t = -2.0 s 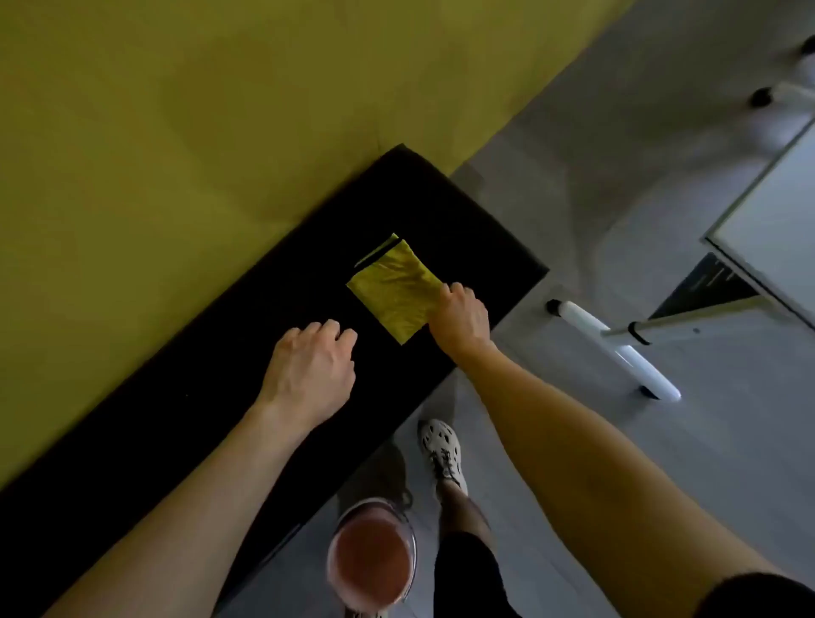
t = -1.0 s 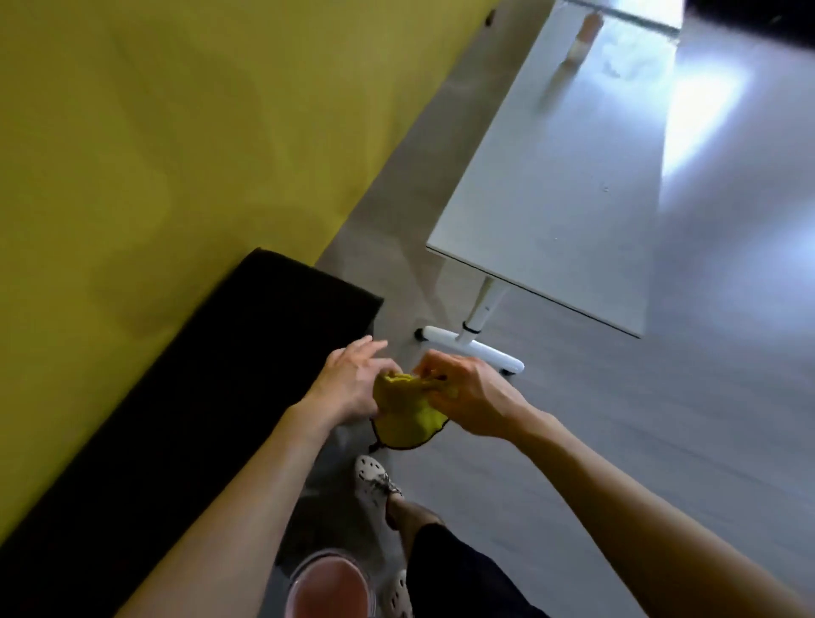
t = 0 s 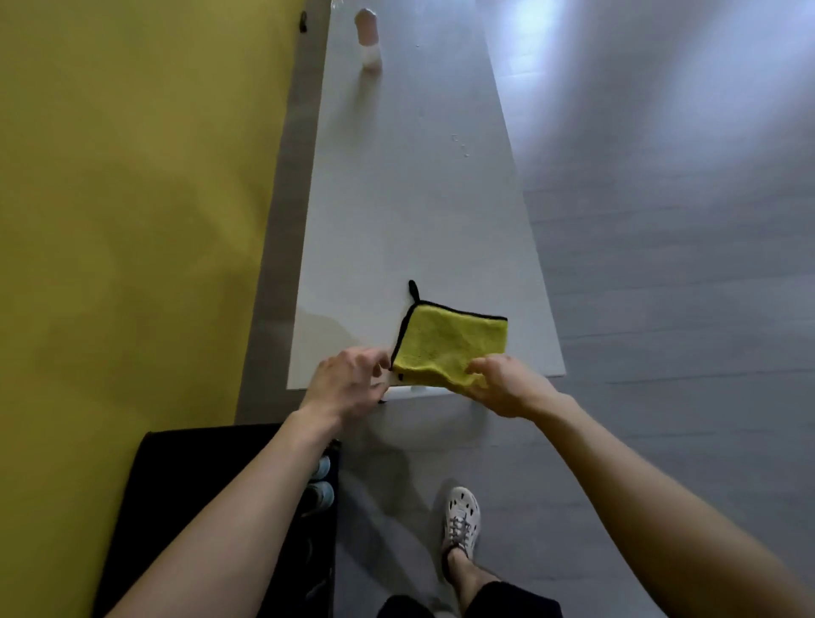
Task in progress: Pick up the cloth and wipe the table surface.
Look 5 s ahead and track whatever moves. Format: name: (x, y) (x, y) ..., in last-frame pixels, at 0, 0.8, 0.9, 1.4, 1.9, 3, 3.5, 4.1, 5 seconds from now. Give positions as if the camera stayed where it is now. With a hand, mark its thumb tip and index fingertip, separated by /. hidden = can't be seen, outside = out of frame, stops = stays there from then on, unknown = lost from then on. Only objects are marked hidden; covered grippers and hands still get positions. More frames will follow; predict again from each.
yellow cloth with black trim: (448, 344) (506, 305) (510, 296) (508, 289) (415, 337) (395, 352) (415, 353) (345, 363) (337, 284)
left hand: (386, 383)/(388, 368) (365, 361)/(350, 272) (365, 361)/(349, 272) (369, 356)/(352, 271) (365, 363)/(353, 274) (362, 364)/(352, 277) (329, 348)/(353, 284) (307, 338)/(309, 286) (309, 386)/(291, 386)
right hand: (468, 382)/(468, 374) (468, 308)/(492, 276) (471, 287)/(507, 265) (467, 282)/(506, 259) (373, 348)/(387, 303) (356, 351)/(389, 316) (381, 339)/(423, 318) (309, 375)/(324, 326) (312, 311)/(297, 278)

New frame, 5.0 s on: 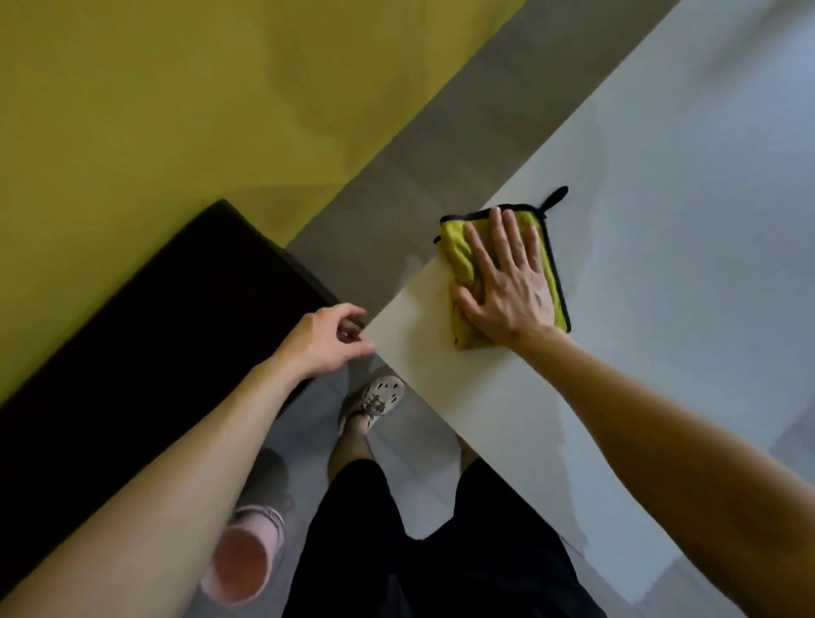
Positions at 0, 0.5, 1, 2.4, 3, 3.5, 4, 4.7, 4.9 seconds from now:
yellow cloth with black trim: (504, 274) (487, 285) (478, 393) (685, 328) (633, 278) (599, 251) (573, 201) (585, 194) (501, 276)
left hand: (380, 349)/(365, 320) (429, 386)/(384, 374) (351, 443)/(335, 411) (461, 331)/(523, 236) (469, 327)/(532, 235) (461, 331)/(483, 225) (412, 352)/(433, 284) (416, 349)/(436, 280) (413, 352)/(430, 290)
right hand: (451, 280)/(469, 221) (444, 295)/(441, 239) (435, 415)/(427, 358) (627, 316)/(679, 266) (585, 266)/(628, 215) (557, 252)/(567, 193) (529, 207)/(535, 152) (537, 194)/(552, 137) (467, 293)/(452, 242)

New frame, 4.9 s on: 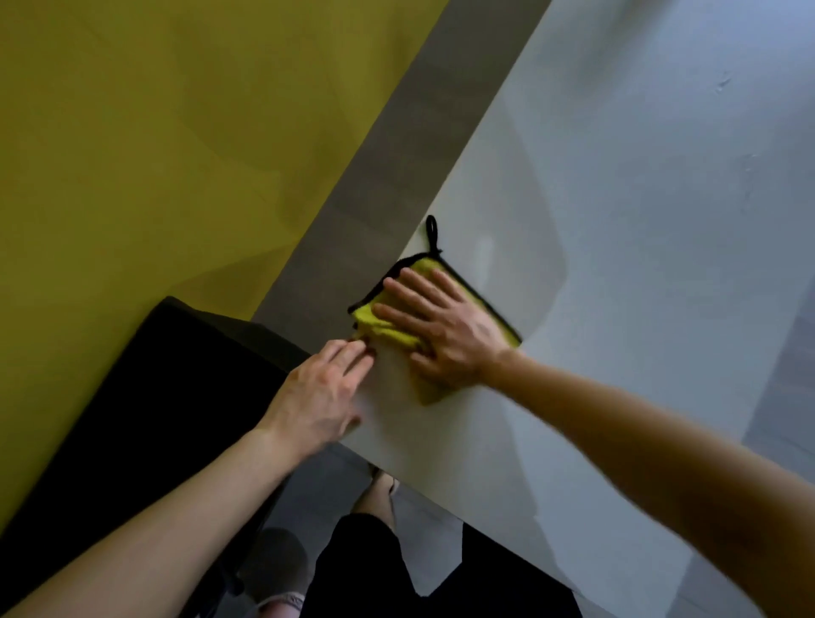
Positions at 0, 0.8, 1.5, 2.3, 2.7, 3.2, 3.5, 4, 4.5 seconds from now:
yellow cloth with black trim: (433, 325) (575, 361) (521, 438) (681, 343) (768, 292) (757, 265) (652, 331) (779, 218) (692, 193)
left hand: (362, 423)/(367, 353) (439, 379)/(465, 292) (458, 386)/(518, 284) (523, 346)/(609, 253) (519, 344)/(612, 250) (524, 344)/(615, 250) (598, 258)/(629, 204) (582, 224)/(601, 175) (573, 217)/(573, 164)
right hand: (403, 350)/(376, 304) (528, 358)/(570, 301) (479, 440)/(507, 378) (628, 321)/(692, 283) (729, 280)/(776, 237) (718, 257)/(764, 208) (604, 333)/(630, 272) (732, 201)/(790, 169) (649, 191)/(691, 141)

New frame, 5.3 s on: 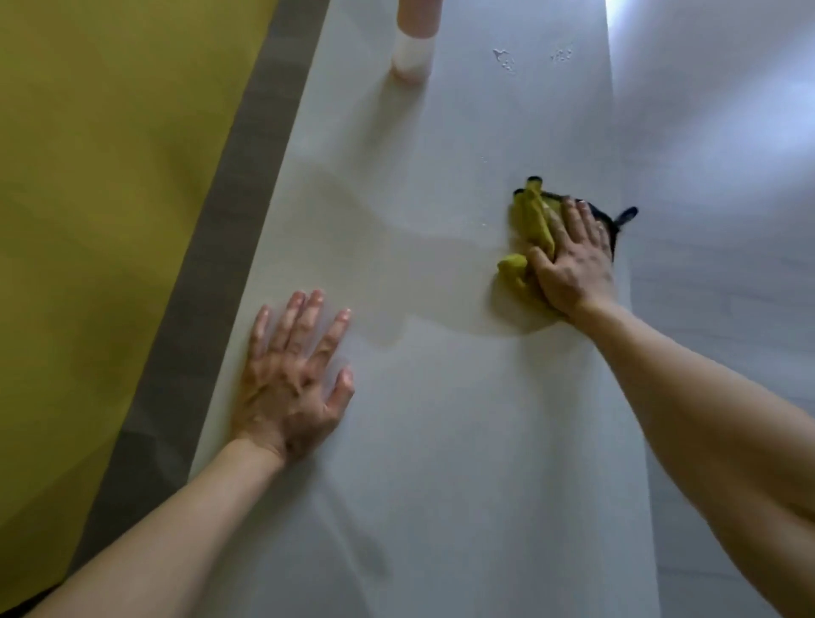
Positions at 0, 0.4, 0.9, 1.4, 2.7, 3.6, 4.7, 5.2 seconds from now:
yellow cloth with black trim: (558, 245) (483, 255) (520, 256) (581, 297) (608, 430) (424, 263) (342, 217) (345, 260)
left hand: (345, 366)/(343, 305) (341, 360)/(322, 301) (340, 360)/(324, 301) (354, 368)/(350, 310) (404, 421)/(416, 358) (253, 502)/(219, 357) (250, 507)/(225, 418) (256, 500)/(236, 411)
right hand: (526, 248)/(542, 204) (461, 264)/(454, 213) (498, 262)/(505, 213) (549, 299)/(569, 252) (577, 431)/(621, 382) (383, 270)/(394, 212) (301, 230)/(315, 175) (308, 275)/(317, 219)

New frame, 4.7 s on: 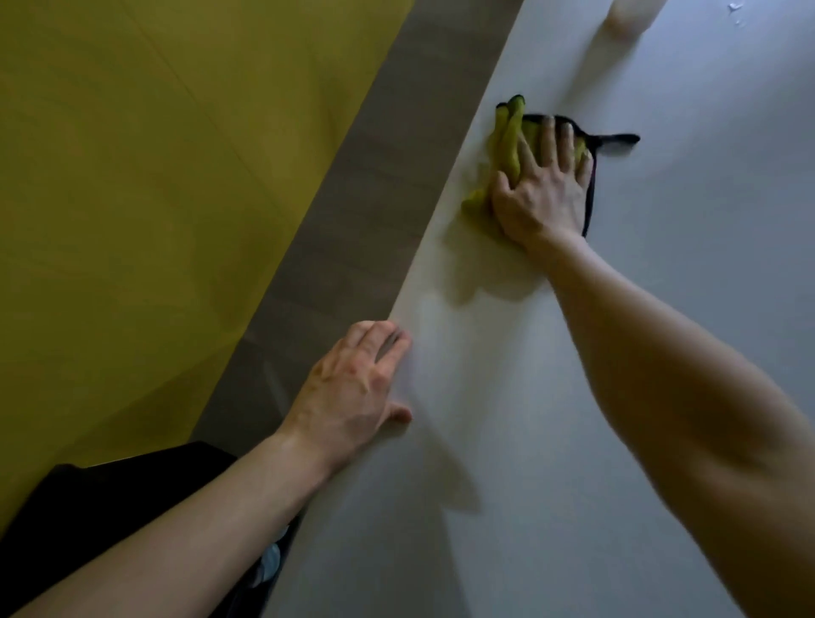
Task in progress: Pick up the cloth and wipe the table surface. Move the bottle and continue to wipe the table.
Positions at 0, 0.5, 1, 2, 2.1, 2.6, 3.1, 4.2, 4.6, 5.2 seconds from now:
yellow cloth with black trim: (535, 168) (529, 212) (589, 266) (620, 573) (693, 601) (696, 598) outside (778, 157) (734, 176) (675, 207)
pink and white bottle: (634, 14) (634, 14) (634, 14) (634, 14) (634, 14) (634, 14) (634, 14) outside (601, 18) (511, 216)
left hand: (407, 418)/(395, 335) (412, 413)/(406, 332) (407, 411)/(399, 330) (459, 522)/(461, 453) (568, 597)/(544, 473) outside/(573, 466) (759, 589)/(688, 426) (668, 7)/outside (608, 43)/outside (529, 249)/(457, 274)
right hand: (494, 175)/(516, 122) (493, 219)/(507, 167) (546, 272)/(581, 217) (594, 602)/(607, 526) outside/(673, 548) outside outside (743, 181)/(709, 119) (712, 214)/(658, 152) (664, 258)/(607, 196)

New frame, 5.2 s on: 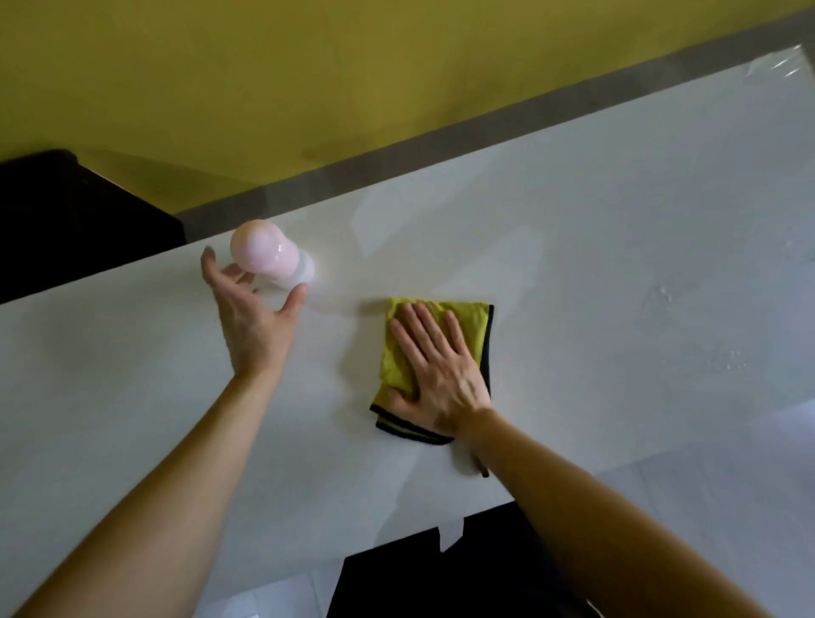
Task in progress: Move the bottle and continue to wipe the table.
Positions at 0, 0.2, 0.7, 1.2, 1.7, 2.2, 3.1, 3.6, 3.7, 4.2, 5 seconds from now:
yellow cloth with black trim: (434, 370) (536, 278) (544, 303) (554, 278) (517, 242) (448, 224) (534, 189) (599, 194) (545, 217) (570, 258) (427, 363)
left hand: (303, 290)/(221, 254) (364, 371)/(317, 320) (392, 391)/(362, 269) (394, 394)/(358, 271) (419, 371)/(369, 251) (417, 367)/(363, 249) (416, 367)/(366, 251) (419, 367)/(368, 251) (419, 366)/(368, 250) (421, 367)/(371, 248) (378, 438)/(346, 319)
right hand: (389, 388)/(402, 316) (483, 285)/(520, 221) (488, 309)/(512, 249) (511, 282)/(517, 227) (469, 241)/(468, 204) (411, 227)/(408, 181) (486, 175)/(513, 134) (553, 175)/(578, 140) (493, 208)/(518, 165) (519, 244)/(559, 194) (371, 377)/(376, 322)

